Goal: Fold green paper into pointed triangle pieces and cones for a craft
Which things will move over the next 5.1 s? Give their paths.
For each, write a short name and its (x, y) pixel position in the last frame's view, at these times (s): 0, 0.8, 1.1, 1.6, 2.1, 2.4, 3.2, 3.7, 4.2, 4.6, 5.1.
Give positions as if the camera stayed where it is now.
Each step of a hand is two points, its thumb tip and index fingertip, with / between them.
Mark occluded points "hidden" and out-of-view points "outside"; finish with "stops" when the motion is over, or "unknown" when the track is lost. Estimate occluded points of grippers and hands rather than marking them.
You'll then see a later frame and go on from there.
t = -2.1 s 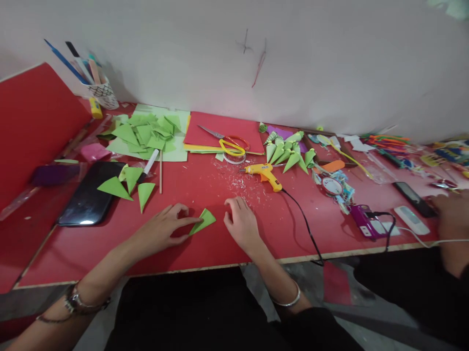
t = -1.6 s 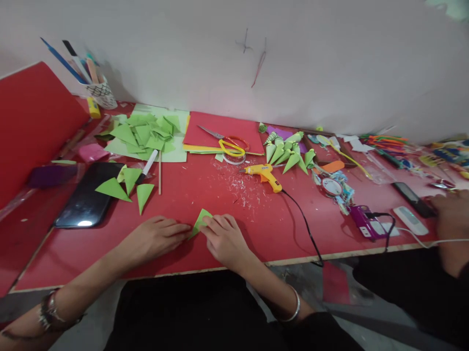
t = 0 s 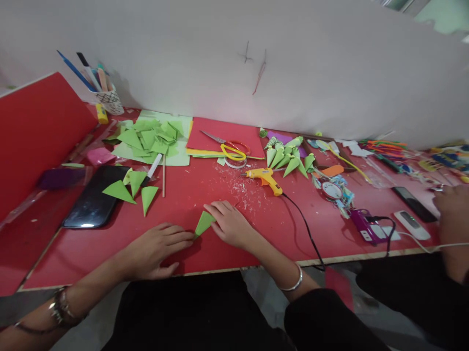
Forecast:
folded green paper cone: (204, 222) (202, 231) (215, 225) (219, 211) (216, 207) (216, 206) (213, 204) stops
yellow hot glue gun: (265, 177) (265, 177) (265, 177) (265, 177) (264, 176) (261, 173) (235, 191) (238, 190) (233, 193) stops
left hand: (177, 263)/(198, 245) (195, 233)/(197, 236) (201, 225)/(214, 219) (208, 225)/(223, 218) (208, 223)/(213, 208) (207, 223)/(214, 207) (226, 231)/(218, 207) (233, 242)/(218, 212) (232, 245)/(217, 212) (230, 243)/(215, 214) (228, 243)/(215, 214)
right hand: (211, 224)/(203, 207) (210, 228)/(208, 229) (219, 217)/(213, 219) (256, 191)/(249, 189) (269, 186)/(269, 182) (266, 186)/(267, 177) (231, 206)/(245, 194) (234, 205)/(250, 192) (232, 208)/(243, 195) stops

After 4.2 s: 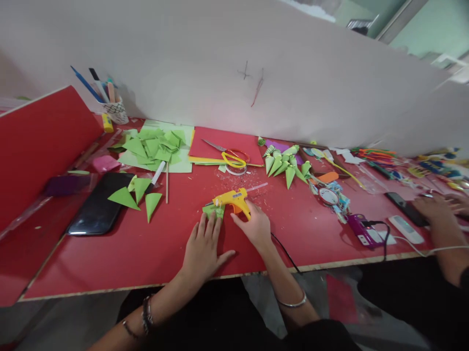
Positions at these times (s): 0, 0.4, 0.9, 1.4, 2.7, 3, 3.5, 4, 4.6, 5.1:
yellow hot glue gun: (234, 199) (233, 198) (231, 198) (231, 198) (241, 194) (243, 193) (246, 193) (250, 193) (275, 191) (277, 192)
right hand: (234, 213)/(244, 201) (234, 214)/(243, 199) (234, 214)/(241, 199) (237, 213)/(240, 198) (249, 208)/(251, 195) (251, 207)/(253, 195) (255, 207)/(257, 194) (258, 206)/(260, 194) (277, 201)/(286, 194) (236, 217)/(242, 197)

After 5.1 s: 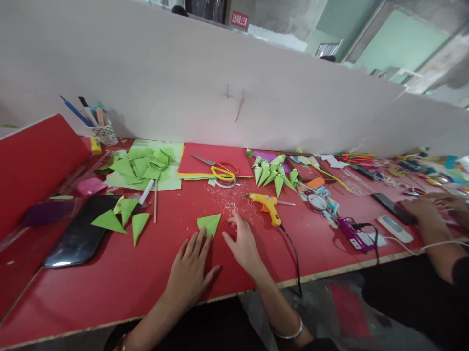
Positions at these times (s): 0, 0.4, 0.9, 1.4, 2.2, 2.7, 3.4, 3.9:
folded green paper cone: (210, 224) (209, 225) (207, 223) (206, 222) (205, 223) (204, 222) (203, 201) (207, 213)
left hand: (217, 263)/(211, 236) (218, 268)/(210, 237) (218, 268)/(211, 235) (215, 266)/(211, 236) (215, 267)/(210, 236) (214, 266)/(210, 237) (207, 207)/(208, 205) (202, 208)/(195, 216)
right hand: (227, 232)/(231, 211) (222, 233)/(224, 214) (218, 235)/(223, 218) (215, 241)/(216, 226) (213, 238)/(219, 218) (214, 228)/(215, 214) (208, 208)/(213, 201) (215, 207)/(210, 216)

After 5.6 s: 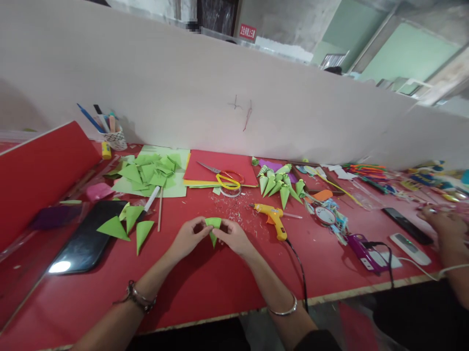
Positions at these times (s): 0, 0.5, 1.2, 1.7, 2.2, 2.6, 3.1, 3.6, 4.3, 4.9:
folded green paper cone: (213, 228) (213, 229) (213, 221) (215, 221) (211, 218) (212, 218) (210, 217) (209, 214) (202, 210) (208, 214)
left hand: (213, 226)/(205, 232) (211, 223)/(205, 233) (212, 223)/(208, 228) (215, 227)/(211, 234) (212, 223)/(206, 230) (211, 223)/(206, 231) (210, 222)/(205, 230) (209, 222)/(204, 230) (201, 214)/(196, 224) (207, 219)/(200, 228)
right hand: (213, 230)/(211, 229) (216, 226)/(219, 233) (216, 227)/(220, 236) (217, 227)/(219, 233) (215, 231)/(216, 236) (214, 235)/(215, 238) (215, 229)/(215, 240) (213, 236)/(215, 240) (216, 227)/(211, 234) (216, 224)/(221, 240)

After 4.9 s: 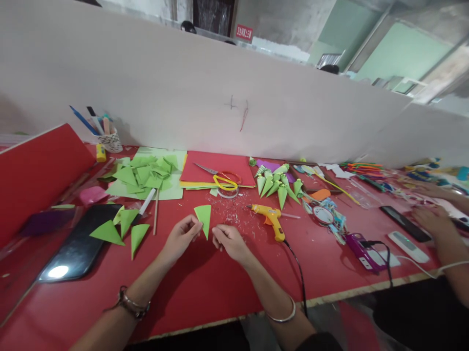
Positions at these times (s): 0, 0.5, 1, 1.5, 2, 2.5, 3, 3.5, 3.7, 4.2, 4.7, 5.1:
folded green paper cone: (204, 217) (214, 231) (209, 238) (207, 232) (205, 227) (202, 225) (197, 225) (189, 222) (185, 225) (197, 235) (203, 240) (206, 237)
left hand: (203, 223)/(196, 232) (212, 236)/(206, 245) (211, 232)/(206, 239) (207, 225)/(203, 235) (200, 219)/(197, 231) (196, 218)/(195, 227) (208, 227)/(209, 228) (192, 215)/(201, 222) (200, 223)/(195, 231) (206, 237)/(200, 242) (196, 242)/(203, 235) (205, 245)/(210, 235)
right hand: (212, 228)/(217, 244) (211, 233)/(211, 238) (208, 241)/(216, 249) (208, 241)/(203, 245) (208, 242)/(209, 249) (208, 244)/(209, 250) (206, 246)/(209, 251) (206, 252)/(204, 255) (207, 242)/(204, 238) (205, 249)/(200, 231) (201, 252)/(200, 247) (203, 245)/(203, 247)

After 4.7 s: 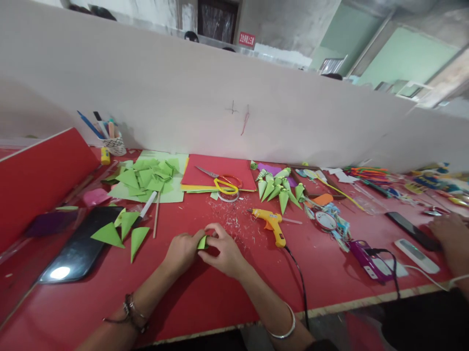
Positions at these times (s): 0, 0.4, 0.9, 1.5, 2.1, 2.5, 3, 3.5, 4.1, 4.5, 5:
folded green paper cone: (202, 243) (206, 241) (213, 232) (213, 233) (209, 234) (207, 234) (206, 235) (207, 233) (204, 228) (210, 231) (208, 235)
left hand: (196, 245)/(203, 238) (205, 249)/(210, 238) (201, 227)/(194, 246) (197, 221)/(190, 238) (197, 220)/(210, 226) (194, 219)/(208, 225) (199, 222)/(211, 228) (198, 222)/(210, 227) (207, 230)/(211, 220) (209, 241)/(210, 228) (209, 254)/(206, 265)
right hand: (200, 255)/(199, 250) (202, 248)/(203, 251) (209, 241)/(205, 235) (210, 240)/(206, 236) (208, 242)/(199, 235) (205, 244)/(196, 237) (197, 258)/(192, 237) (205, 244)/(199, 235) (215, 225)/(214, 225) (206, 235)/(204, 227) (201, 244)/(201, 239)

